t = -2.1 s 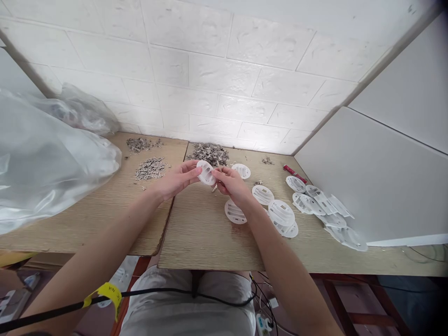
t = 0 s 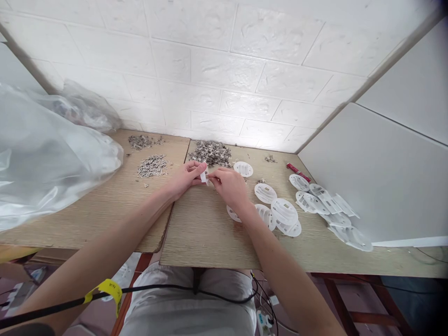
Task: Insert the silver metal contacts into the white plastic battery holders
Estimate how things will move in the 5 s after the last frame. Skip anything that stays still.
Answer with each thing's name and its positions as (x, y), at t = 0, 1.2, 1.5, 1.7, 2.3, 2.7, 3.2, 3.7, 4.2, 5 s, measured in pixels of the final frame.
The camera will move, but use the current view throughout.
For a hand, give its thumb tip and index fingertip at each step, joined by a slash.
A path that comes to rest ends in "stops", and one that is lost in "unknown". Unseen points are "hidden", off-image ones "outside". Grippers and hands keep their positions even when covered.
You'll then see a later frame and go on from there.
round white plastic battery holder: (204, 175) (206, 175) (201, 194) (202, 193) (202, 201) (202, 199) (206, 185) (205, 193) (202, 200) (203, 198)
left hand: (206, 164)/(205, 170) (207, 175)/(205, 173) (205, 187)/(199, 189) (203, 190)/(199, 190) (203, 194)/(200, 190) (209, 190)/(201, 193) (213, 176)/(213, 179) (213, 183)/(208, 187) (210, 190)/(203, 193) (211, 191)/(203, 191)
right hand: (214, 177)/(208, 179) (210, 171)/(208, 174) (208, 187)/(211, 188) (208, 190)/(216, 183) (205, 192)/(209, 196) (203, 187)/(209, 192) (212, 177)/(213, 178) (208, 181)/(212, 186) (209, 191)/(213, 196) (209, 190)/(218, 192)

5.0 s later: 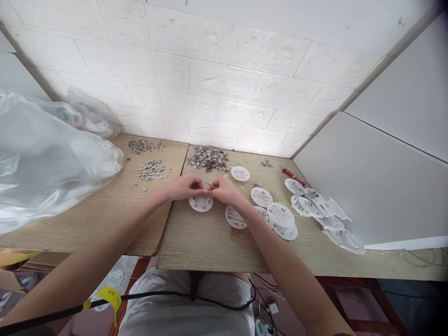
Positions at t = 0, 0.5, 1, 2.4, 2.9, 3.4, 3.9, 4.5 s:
round white plastic battery holder: (201, 202) (201, 197) (200, 181) (202, 198) stops
slim silver metal tool: (209, 185) (210, 189) (211, 194) (209, 188) (211, 188) (212, 188) (220, 187) (220, 187)
left hand: (209, 194)/(201, 195) (209, 187)/(205, 190) (202, 180)/(204, 180) (206, 189)/(200, 191) (207, 189)/(199, 190) (200, 156)/(199, 161) (205, 138)/(204, 146) (212, 138)/(213, 147)
right hand: (207, 194)/(215, 195) (205, 187)/(210, 192) (210, 184)/(206, 188) (208, 188)/(210, 193) (208, 187)/(212, 195) (208, 185)/(207, 188) (229, 141)/(224, 143) (214, 140)/(208, 144)

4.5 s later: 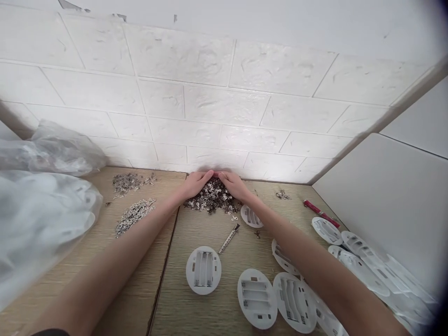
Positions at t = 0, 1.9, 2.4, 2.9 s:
left hand: (214, 170)/(215, 178) outside/(210, 334) unknown
right hand: (217, 172)/(210, 175) (256, 178)/(258, 183) (237, 177)/(240, 177) (239, 177)/(241, 175)

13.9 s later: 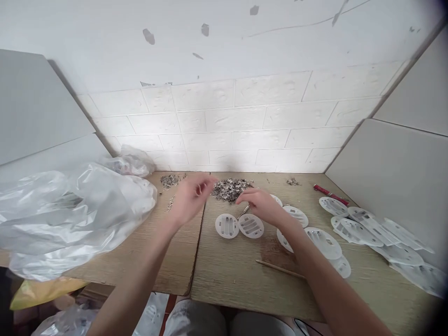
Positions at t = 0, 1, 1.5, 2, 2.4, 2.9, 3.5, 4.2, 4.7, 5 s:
slim silver metal tool: (244, 211) (240, 212) (240, 204) (238, 208) (237, 209) (237, 209) (237, 211) (232, 208) stops
left hand: (215, 186)/(216, 183) (228, 213)/(228, 217) (229, 216)/(228, 218) (192, 194)/(195, 194) (195, 198)/(197, 201) (199, 196)/(202, 197) (196, 198)/(196, 196) (223, 203)/(227, 204) (230, 207)/(229, 205) (228, 208)/(229, 204)
right hand: (255, 202)/(237, 205) (248, 208)/(246, 213) (246, 203)/(238, 205) (243, 208)/(237, 212) (244, 209)/(236, 212) (245, 208)/(235, 211) (244, 209)/(235, 214) (230, 209)/(226, 206) (228, 210)/(231, 215) (231, 209)/(231, 212)

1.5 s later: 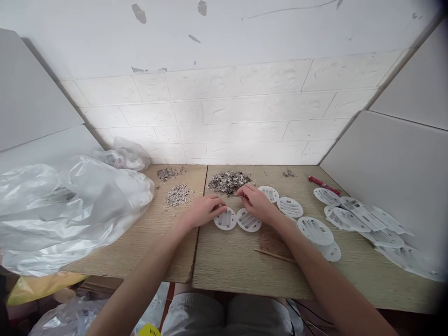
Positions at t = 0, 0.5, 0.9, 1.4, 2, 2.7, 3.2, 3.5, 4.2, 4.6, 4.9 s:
round white plastic battery holder: (225, 218) (225, 218) (225, 218) (225, 218) (225, 218) (225, 218) (225, 218) (225, 218) (228, 212) (231, 205) (232, 205)
left hand: (227, 208)/(226, 210) (189, 187)/(192, 187) (193, 191)/(195, 194) (197, 189)/(200, 190) (194, 191)/(194, 189) (222, 196)/(226, 196) (229, 199)/(227, 197) (227, 200)/(227, 197) (231, 205)/(228, 203) (232, 207)/(234, 196) (232, 207)/(234, 196)
right hand: (243, 195)/(236, 197) (241, 200)/(235, 204) (242, 200)/(234, 204) (243, 199)/(233, 203) (242, 201)/(233, 206) (228, 201)/(224, 198) (226, 202)/(229, 207) (229, 201)/(230, 204) (231, 201)/(231, 204) (235, 195)/(236, 199) (235, 197)/(238, 201)

